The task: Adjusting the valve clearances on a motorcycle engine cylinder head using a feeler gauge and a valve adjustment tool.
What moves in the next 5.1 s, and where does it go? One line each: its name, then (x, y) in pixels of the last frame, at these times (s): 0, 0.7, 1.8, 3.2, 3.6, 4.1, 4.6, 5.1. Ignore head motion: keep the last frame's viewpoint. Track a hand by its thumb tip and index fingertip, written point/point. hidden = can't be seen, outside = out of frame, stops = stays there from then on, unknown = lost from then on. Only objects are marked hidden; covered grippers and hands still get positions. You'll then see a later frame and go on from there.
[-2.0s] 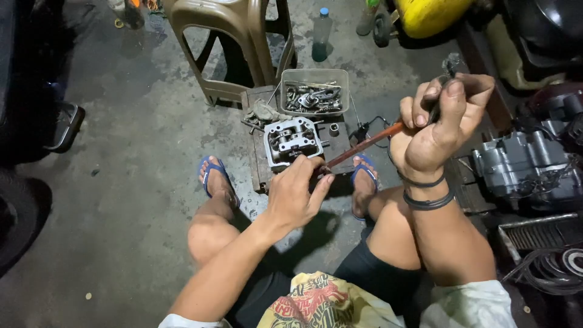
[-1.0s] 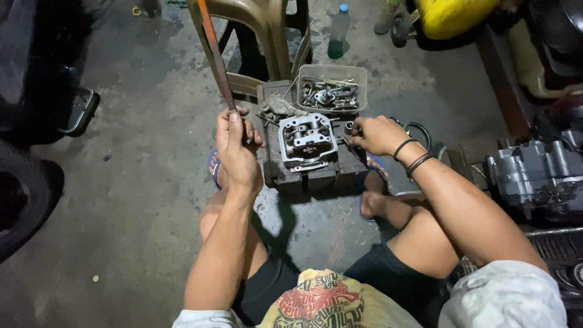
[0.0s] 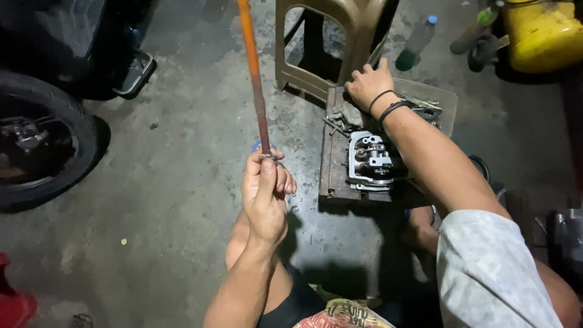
long rusty blade with orange end: (254, 73) (289, 68) (409, 77) (446, 164) (457, 163) (457, 162) (459, 165) (443, 163)
thin T-handle wrench: (373, 59) (369, 66) hidden (504, 214) (479, 198) (482, 200) (481, 210) (490, 199)
left hand: (266, 162)/(277, 157) (287, 161)/(299, 152) (356, 161)/(361, 146) (371, 167)/(375, 174) (385, 165)/(390, 172) (383, 162)/(393, 168) (387, 161)/(398, 170) (384, 156)/(392, 156)
right hand: (358, 87)/(356, 89) (346, 105)/(343, 113) outside (438, 195)/(439, 177) (428, 194)/(425, 188) (432, 190)/(429, 196) (429, 196)/(423, 202) (430, 185)/(425, 180)

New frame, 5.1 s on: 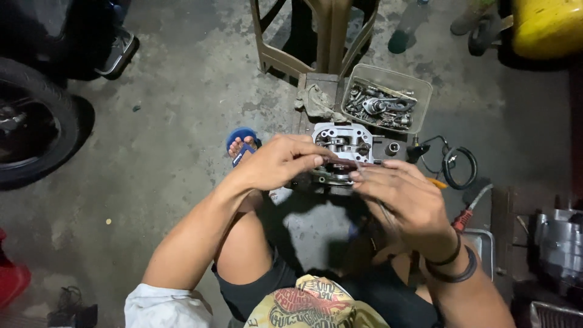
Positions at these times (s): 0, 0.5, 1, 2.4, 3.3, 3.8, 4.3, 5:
long rusty blade with orange end: (378, 169) (388, 165) (365, 167) (355, 168) (357, 170) (355, 175) (359, 180) (357, 181)
thin T-handle wrench: (390, 219) (393, 225) (378, 222) (355, 221) (363, 223) (365, 229) (370, 238) (369, 238)
left hand: (321, 158)/(334, 157) (318, 147)/(329, 142) (305, 149)/(318, 145) (299, 149)/(312, 148) (301, 149)/(314, 148) (299, 152)/(313, 151) (301, 158)/(314, 157) (299, 160)/(312, 159)
right hand: (360, 193)/(355, 187) (366, 194)/(361, 172) (354, 202)/(348, 183) (328, 196)/(333, 195) (335, 203)/(335, 198) (334, 207)/(336, 202) (336, 212)/(339, 207) (333, 213)/(335, 208)

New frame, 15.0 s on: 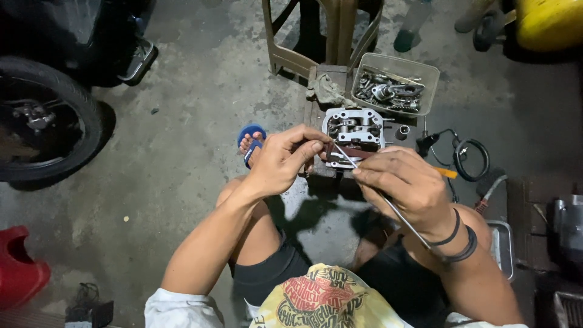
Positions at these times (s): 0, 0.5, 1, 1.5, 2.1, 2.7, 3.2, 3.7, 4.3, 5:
long rusty blade with orange end: (373, 156) (374, 155) (372, 146) (364, 147) (314, 162) (341, 146) (346, 152) stops
thin T-handle wrench: (393, 205) (389, 207) (412, 200) (397, 205) (396, 206) (393, 211) (393, 213) (396, 213) (399, 215) (407, 214)
left hand: (319, 141)/(330, 139) (318, 140)/(329, 138) (326, 150)/(327, 133) (329, 154)/(329, 137) (316, 136)/(328, 124) (334, 159)/(335, 137) (335, 163)/(332, 145) stops
right hand: (357, 183)/(355, 179) (355, 186)/(354, 183) (379, 172)/(378, 163) (367, 178)/(368, 172) (371, 182)/(372, 174) (362, 187)/(362, 182) (361, 191)/(360, 188) (362, 192)/(361, 187) (362, 192)/(362, 189) (367, 189)/(365, 186)

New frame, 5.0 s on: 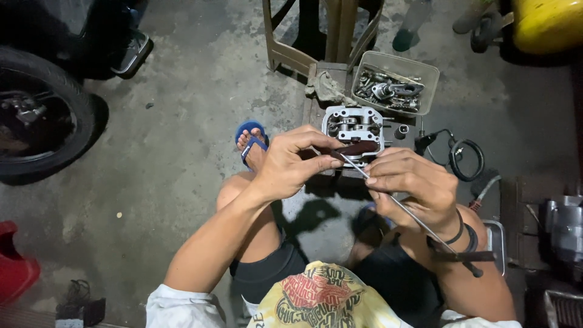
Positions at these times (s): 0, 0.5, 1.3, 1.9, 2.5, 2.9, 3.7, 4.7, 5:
long rusty blade with orange end: (352, 149) (351, 147) (340, 134) (303, 117) (309, 117) (324, 118) (332, 111) (361, 119) (350, 121)
thin T-handle wrench: (410, 213) (409, 216) (421, 200) (438, 90) (411, 88) (407, 103) stops
small gray strip of sandpaper: hidden hidden hidden (390, 165) (390, 165) (390, 165) (394, 165) (350, 131) (364, 133)
left hand: (340, 159)/(338, 143) (338, 158)/(337, 142) (332, 152)/(331, 131) (304, 131)/(296, 115) (309, 133)/(301, 117) (324, 134)/(315, 118) (326, 127)/(323, 113) (341, 135)/(339, 124) (335, 135)/(337, 125)
right hand: (369, 188)/(367, 185) (368, 187)/(366, 186) (390, 163)/(392, 158) (441, 109)/(439, 106) (409, 97)/(410, 93) (417, 129)/(425, 134) (404, 165)/(410, 164) (358, 133)/(355, 130) (366, 135)/(368, 136)

